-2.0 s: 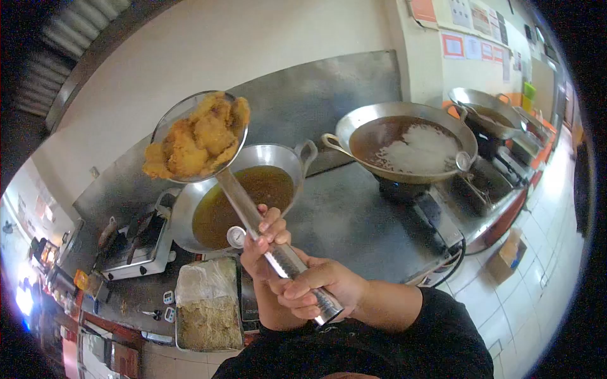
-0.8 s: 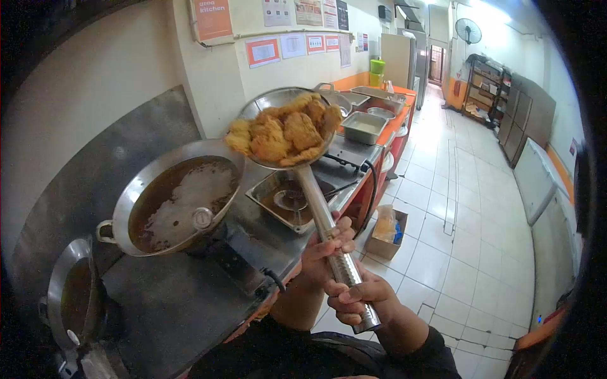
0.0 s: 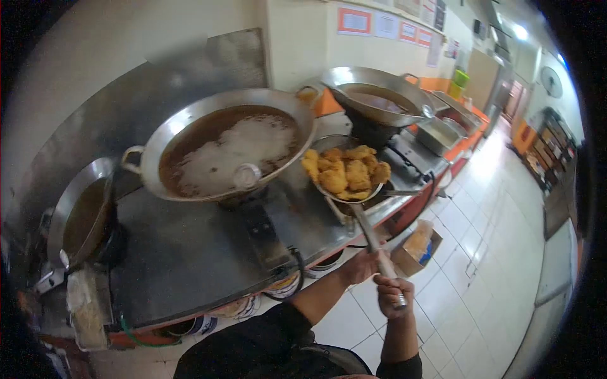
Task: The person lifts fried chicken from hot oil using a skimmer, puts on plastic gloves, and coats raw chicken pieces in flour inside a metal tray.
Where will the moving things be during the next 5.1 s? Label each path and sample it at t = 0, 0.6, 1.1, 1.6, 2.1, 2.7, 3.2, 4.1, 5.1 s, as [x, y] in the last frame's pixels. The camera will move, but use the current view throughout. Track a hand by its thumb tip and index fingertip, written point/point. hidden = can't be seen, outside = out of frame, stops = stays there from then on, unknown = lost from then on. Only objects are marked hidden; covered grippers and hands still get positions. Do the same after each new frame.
left hand: [377, 252]/[384, 247] [145, 361]/[148, 351] [82, 361]/[81, 357] [73, 333]/[69, 323] [74, 333]/[70, 322] [74, 332]/[70, 323] [77, 344]/[70, 332] [165, 375]/[167, 370] [471, 364]/[473, 360]
right hand: [396, 278]/[389, 278] [191, 345]/[190, 338] [81, 339]/[77, 334] [71, 320]/[70, 319] [71, 320]/[70, 318] [71, 319]/[70, 318] [73, 319]/[71, 314] outside outside

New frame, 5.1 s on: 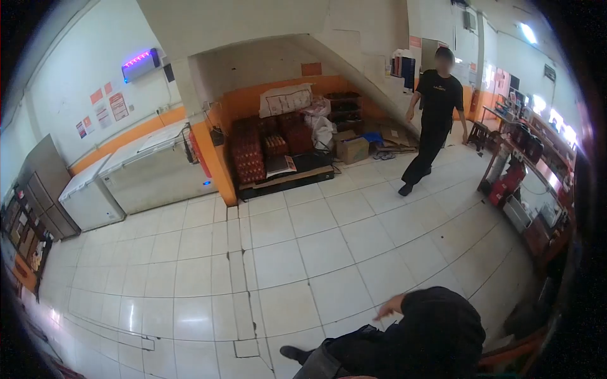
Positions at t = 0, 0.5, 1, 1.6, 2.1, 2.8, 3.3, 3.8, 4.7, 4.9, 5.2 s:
left hand: [222, 358]/[216, 353] [151, 323]/[148, 317] [96, 319]/[94, 314] outside unknown
right hand: [384, 318]/[382, 316] [202, 290]/[204, 287] [182, 334]/[184, 334] [94, 297]/[94, 296] unknown

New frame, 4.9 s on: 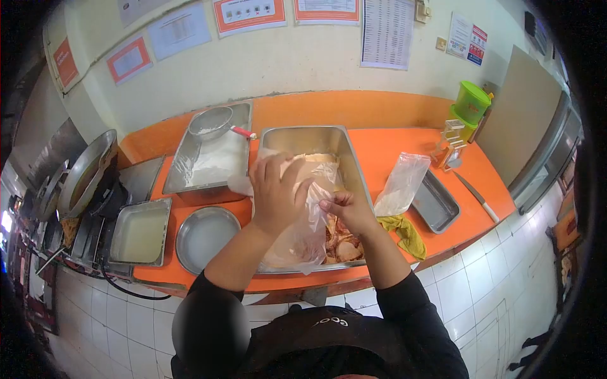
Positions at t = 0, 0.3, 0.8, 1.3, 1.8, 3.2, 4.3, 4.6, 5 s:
left hand: [310, 176]/[301, 167] [317, 229]/[307, 229] [310, 230]/[307, 236] [322, 243]/[319, 246] [357, 288]/[353, 282] [294, 246]/[291, 240] [324, 271]/[317, 280] [323, 269]/[327, 273] [325, 273]/[319, 278]
right hand: [321, 203]/[320, 207] [314, 226]/[321, 226] [327, 237]/[335, 235] [341, 247]/[343, 235] [353, 253]/[355, 254] [408, 246]/[407, 234] [327, 282]/[325, 278] [327, 286]/[327, 287] [325, 282]/[328, 282]

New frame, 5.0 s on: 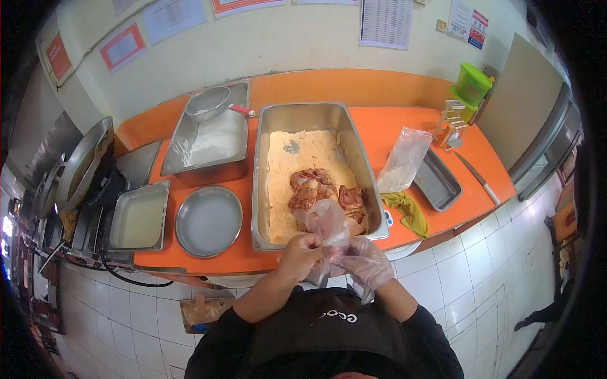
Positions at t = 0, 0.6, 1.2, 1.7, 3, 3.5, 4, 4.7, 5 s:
left hand: [331, 248]/[324, 253] [317, 251]/[315, 245] [271, 212]/[296, 204] [266, 193]/[305, 182] [268, 220]/[246, 208] [265, 221]/[269, 214] [264, 219]/[261, 209] [263, 208]/[275, 207] [259, 214]/[273, 205]
right hand: [331, 258]/[333, 258] [353, 239]/[355, 230] [299, 249]/[297, 241] [314, 222]/[317, 211] [278, 235]/[277, 234] [297, 177]/[284, 171] [323, 154]/[321, 149] [354, 197]/[348, 193] [345, 184]/[341, 180]

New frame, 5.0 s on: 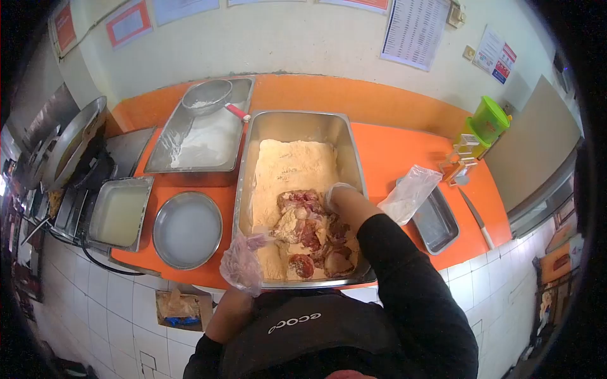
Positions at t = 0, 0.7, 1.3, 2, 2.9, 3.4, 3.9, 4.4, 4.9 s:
raw chicken pieces: [311, 232] [308, 232] [298, 226] [300, 221] [303, 230] [303, 220] [299, 223] stops
left hand: [236, 245]/[253, 233] [298, 255]/[295, 251] [249, 214]/[249, 205] [244, 214]/[247, 211] [255, 213]/[252, 205] [297, 199]/[293, 197] [285, 220]/[276, 209] [288, 199]/[292, 203] [302, 224]/[291, 217]
right hand: [338, 210]/[335, 204] [336, 212]/[332, 207] [290, 248]/[289, 245] [272, 270]/[271, 268] [286, 224]/[286, 199] [294, 208]/[292, 202] [287, 221]/[299, 212] [296, 209]/[291, 199] [303, 227]/[308, 217]

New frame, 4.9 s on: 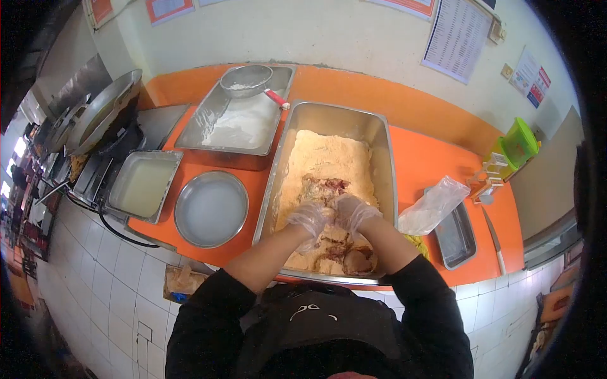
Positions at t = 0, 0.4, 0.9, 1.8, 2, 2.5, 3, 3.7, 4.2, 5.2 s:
left hand: [330, 218]/[319, 210] [324, 217]/[317, 213] [317, 210]/[312, 211] [326, 203]/[325, 201] [322, 205]/[317, 199] [334, 219]/[322, 214] [322, 213]/[315, 210] [301, 188]/[305, 189] [304, 201]/[301, 196] [294, 185]/[286, 183]
right hand: [330, 222]/[336, 212] [332, 215]/[334, 211] [333, 211]/[335, 210] [328, 205]/[332, 194] [328, 204]/[335, 194] [336, 211]/[341, 202] [338, 210]/[335, 204] [353, 180]/[350, 169] [330, 180]/[332, 176] [311, 209]/[324, 208]

